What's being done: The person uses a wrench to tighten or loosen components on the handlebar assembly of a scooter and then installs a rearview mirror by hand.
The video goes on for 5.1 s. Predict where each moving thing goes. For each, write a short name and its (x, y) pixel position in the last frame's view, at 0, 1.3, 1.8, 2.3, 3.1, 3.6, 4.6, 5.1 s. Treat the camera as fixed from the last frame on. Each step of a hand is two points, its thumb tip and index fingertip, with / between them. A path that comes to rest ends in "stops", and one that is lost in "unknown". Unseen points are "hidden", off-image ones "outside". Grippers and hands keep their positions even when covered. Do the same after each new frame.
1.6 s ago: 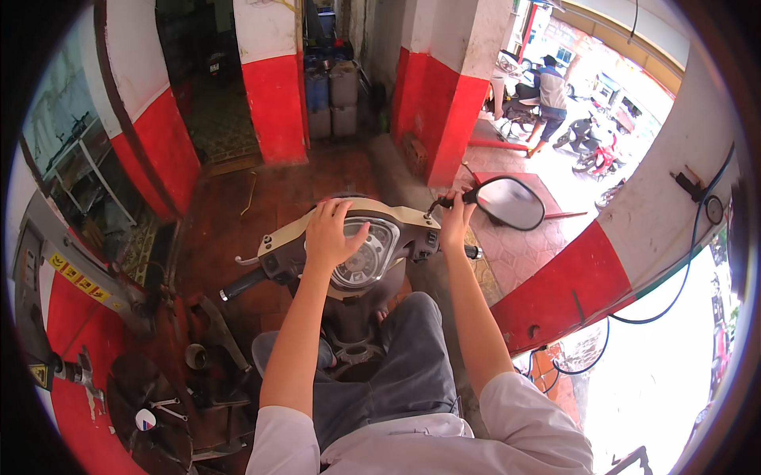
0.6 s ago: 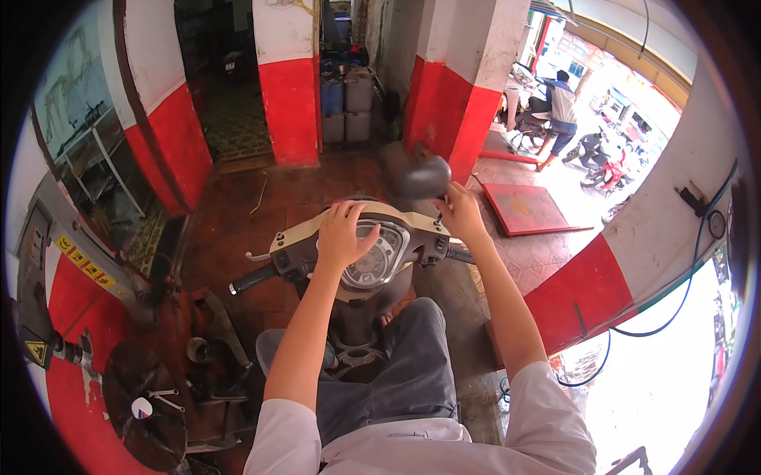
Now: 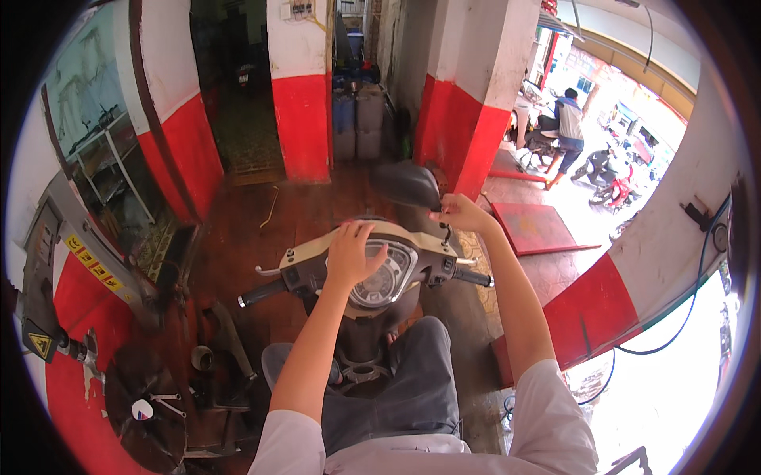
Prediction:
black rearview mirror: (408, 185) (417, 167) (473, 179) (498, 190) (499, 245) (448, 214) (428, 212) (500, 247)
right hand: (430, 215)/(439, 214) (427, 199)/(434, 196) (461, 195)/(456, 201) (473, 210)/(466, 207) (448, 227)/(456, 235) (447, 227)/(444, 216) (426, 227)/(432, 221) (472, 222)/(463, 229)

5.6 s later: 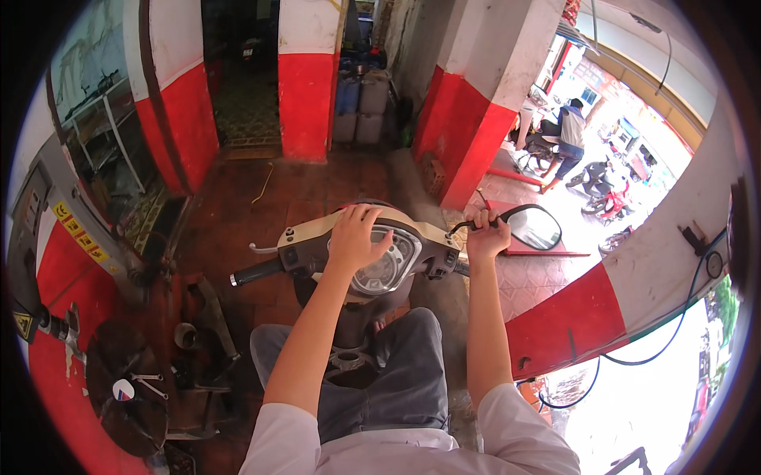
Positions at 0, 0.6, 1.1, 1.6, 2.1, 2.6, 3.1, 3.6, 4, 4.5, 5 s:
black rearview mirror: (531, 227) (515, 194) (464, 157) (424, 190) (512, 245) (523, 194) (502, 175) (475, 162) (428, 157) (478, 227) (507, 246)
right hand: (499, 219)/(494, 221) (490, 193)/(488, 199) (456, 189)/(465, 182) (434, 210)/(439, 204) (490, 215)/(479, 222) (496, 196)/(491, 199) (495, 188)/(480, 191) (466, 180)/(462, 187) (441, 191)/(448, 184) (451, 208)/(464, 215) (478, 213)/(472, 221)

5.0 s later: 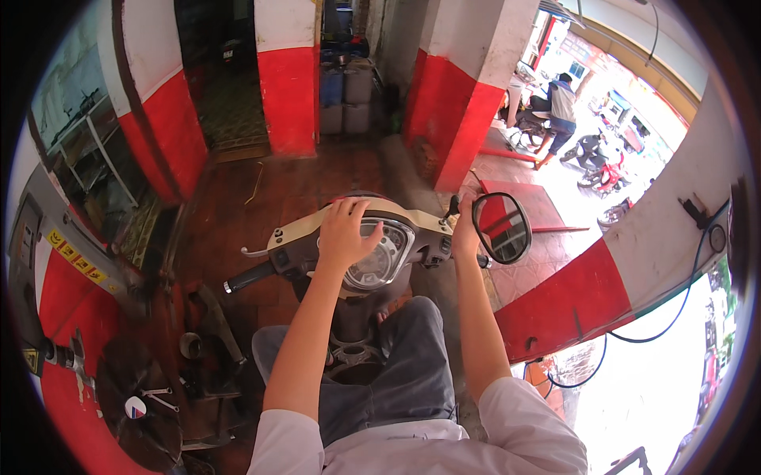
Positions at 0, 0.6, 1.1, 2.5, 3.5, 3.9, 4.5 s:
black rearview mirror: (502, 228) (521, 188) (491, 159) (414, 166) (443, 211) (483, 228) (529, 222)
right hand: (469, 196)/(463, 205) (489, 171)/(488, 188) (471, 159)/(475, 172) (432, 190)/(441, 190) (428, 194)/(438, 200) (454, 198)/(462, 201) (487, 192)/(485, 211)

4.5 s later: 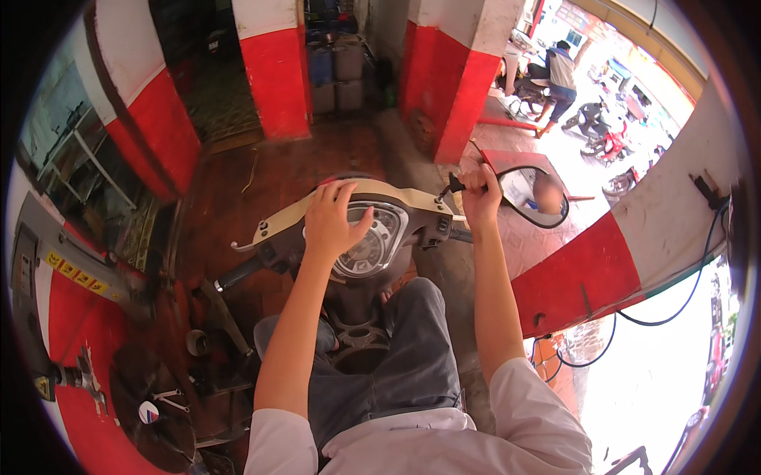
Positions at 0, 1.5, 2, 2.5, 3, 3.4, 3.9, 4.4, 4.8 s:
black rearview mirror: (533, 196) (372, 165) (406, 204) (507, 203) (498, 207) (389, 185) (417, 107) (412, 108) (495, 145)
left hand: (367, 207)/(355, 185) (431, 185)/(427, 174) (446, 189)/(440, 181) (470, 193)/(468, 179) (473, 196)/(472, 192) (451, 172)/(428, 185) (441, 131)/(425, 146) (437, 136)/(424, 146) (483, 168)/(468, 174)
right hand: (484, 164)/(484, 185) (444, 213)/(445, 225) (445, 220)/(444, 225) (444, 219)/(445, 224) (445, 219)/(445, 216) (446, 218)/(447, 225) stops

